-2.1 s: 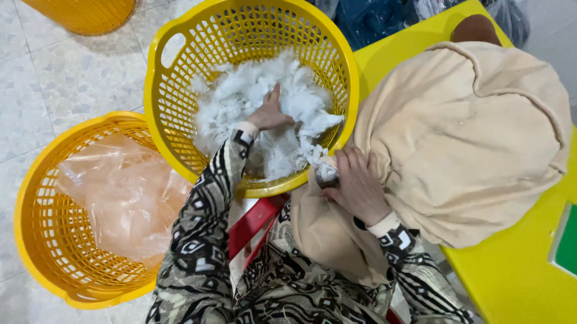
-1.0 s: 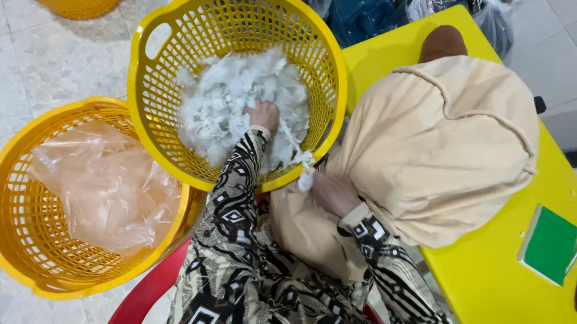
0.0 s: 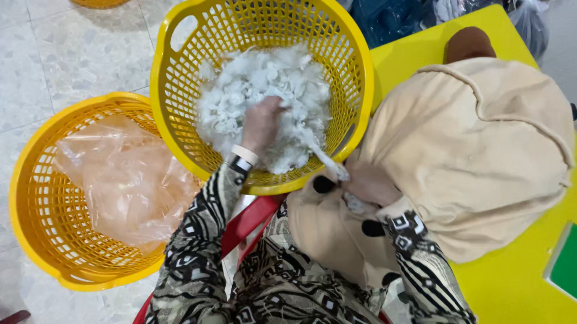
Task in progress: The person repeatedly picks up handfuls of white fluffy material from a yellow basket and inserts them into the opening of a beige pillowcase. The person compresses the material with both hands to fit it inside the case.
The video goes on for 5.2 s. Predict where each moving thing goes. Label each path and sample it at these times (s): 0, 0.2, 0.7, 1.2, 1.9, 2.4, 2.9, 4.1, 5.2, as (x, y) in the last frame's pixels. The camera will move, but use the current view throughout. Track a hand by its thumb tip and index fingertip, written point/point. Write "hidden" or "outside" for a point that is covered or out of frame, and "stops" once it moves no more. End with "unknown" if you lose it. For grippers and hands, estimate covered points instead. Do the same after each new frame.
beige plush pillowcase: (458, 164) (470, 176) (464, 175) (452, 170) (427, 164) stops
left hand: (285, 113)/(283, 112) (256, 132)/(251, 128) (289, 131)/(292, 99) (285, 113)/(261, 87) (255, 138)/(251, 97) (252, 139)/(252, 116) (266, 158)/(271, 147) (269, 145)/(270, 135) (261, 185)/(262, 178)
right hand: (344, 186)/(349, 181) (360, 210)/(363, 195) (363, 232)/(354, 213) (340, 184)/(340, 165) (288, 117)/(288, 110) (287, 152)/(287, 143) (301, 114)/(301, 106) (282, 101)/(284, 108) (326, 55)/(331, 61)

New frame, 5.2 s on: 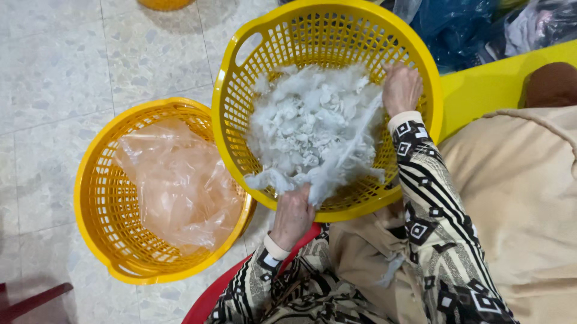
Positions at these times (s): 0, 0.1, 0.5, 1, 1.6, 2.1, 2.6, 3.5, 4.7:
white fluffy stuffing: (316, 131) (314, 134) (313, 118) (311, 123) (317, 115) (328, 119) (319, 122) (321, 118) (312, 127)
left hand: (307, 202)/(309, 195) (305, 206)/(307, 200) (347, 145)/(325, 106) (334, 162)/(331, 172) (315, 136)/(317, 130) (313, 80)/(308, 54) (300, 136)/(294, 137) (302, 98)/(299, 100) (287, 110)/(285, 108)
right hand: (387, 70)/(390, 76) (398, 62)/(403, 70) (352, 105)/(351, 106) (361, 86)/(362, 91) (332, 164)/(330, 148) (349, 171)/(347, 173) (339, 155)/(341, 142) (320, 149)/(330, 159) (332, 141)/(338, 122)

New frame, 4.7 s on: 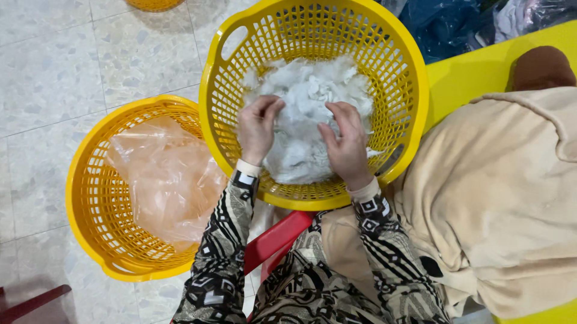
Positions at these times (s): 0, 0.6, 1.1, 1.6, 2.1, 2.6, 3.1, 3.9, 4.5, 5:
left hand: (279, 103)/(277, 101) (318, 150)/(311, 154) (254, 130)/(251, 129) (342, 126)/(337, 123) (272, 149)/(272, 157) (292, 143)/(283, 128) (303, 159)/(297, 152) (275, 130)/(287, 136) (290, 118)/(298, 117) (209, 53)/(214, 46)
right hand: (325, 132)/(330, 112) (350, 103)/(351, 104) (385, 83)/(387, 87) (357, 103)/(354, 109) (400, 68)/(401, 75) (334, 125)/(335, 119) (320, 135)/(320, 133) (304, 160)/(300, 153) (303, 148)/(310, 155) (312, 164)/(316, 166)

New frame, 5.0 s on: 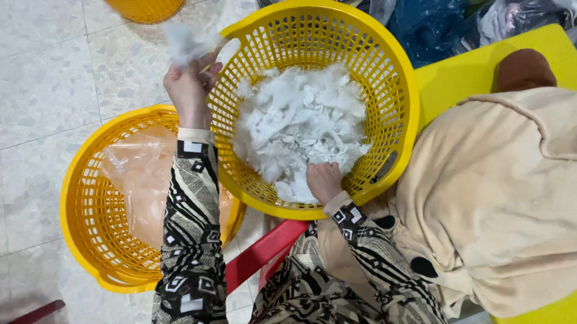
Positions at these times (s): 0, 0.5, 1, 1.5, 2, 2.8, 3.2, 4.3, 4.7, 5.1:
left hand: (204, 65)/(209, 58) (307, 151)/(306, 154) (268, 132)/(261, 112) (286, 163)/(280, 156) (325, 170)/(318, 163) (299, 189)/(298, 183) (324, 156)/(293, 122) (271, 156)/(266, 151) (312, 161)/(301, 135) (325, 166)/(313, 164)
right hand: (308, 172)/(311, 174) (340, 110)/(339, 107) (346, 122)/(358, 97) (294, 165)/(298, 166) (335, 142)/(330, 144) (392, 76)/(388, 70) (350, 103)/(347, 105) (328, 138)/(333, 126) (312, 154)/(318, 158) (336, 128)/(337, 132)

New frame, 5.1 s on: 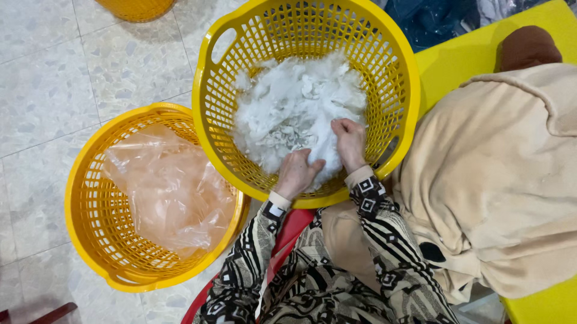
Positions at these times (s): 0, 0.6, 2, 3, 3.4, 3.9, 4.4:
left hand: (322, 161)/(310, 160) (291, 167)/(269, 151) (299, 132)/(295, 117) (257, 140)/(240, 134) (268, 151)/(267, 151) (286, 155)/(285, 145) (314, 155)/(309, 161)
right hand: (332, 122)/(333, 125) (387, 71)/(385, 79) (335, 158)/(337, 148) (329, 142)/(331, 128) (281, 174)/(283, 159) (300, 158)/(300, 160) (329, 130)/(327, 124)

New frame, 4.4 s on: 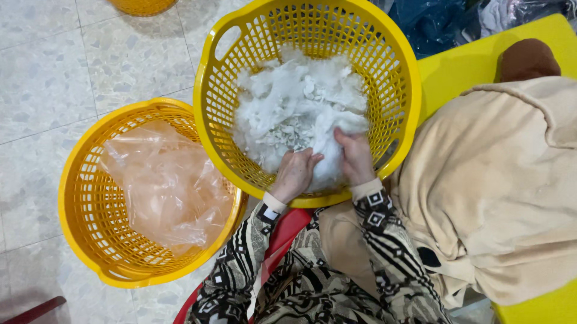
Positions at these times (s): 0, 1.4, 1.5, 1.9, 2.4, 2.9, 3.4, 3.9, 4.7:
left hand: (319, 154)/(314, 160) (291, 163)/(282, 174) (290, 151)/(280, 159) (324, 124)/(315, 106) (324, 147)/(318, 143) (292, 173)/(289, 164) (296, 137)/(294, 135) (220, 80)/(218, 81) (325, 149)/(325, 145)
right hand: (335, 130)/(333, 124) (372, 56)/(367, 56) (365, 62)/(361, 60) (335, 113)/(337, 104) (335, 110)/(334, 112) (425, 47)/(421, 55) (317, 140)/(319, 139) (345, 153)/(343, 150) (333, 139)/(332, 131)

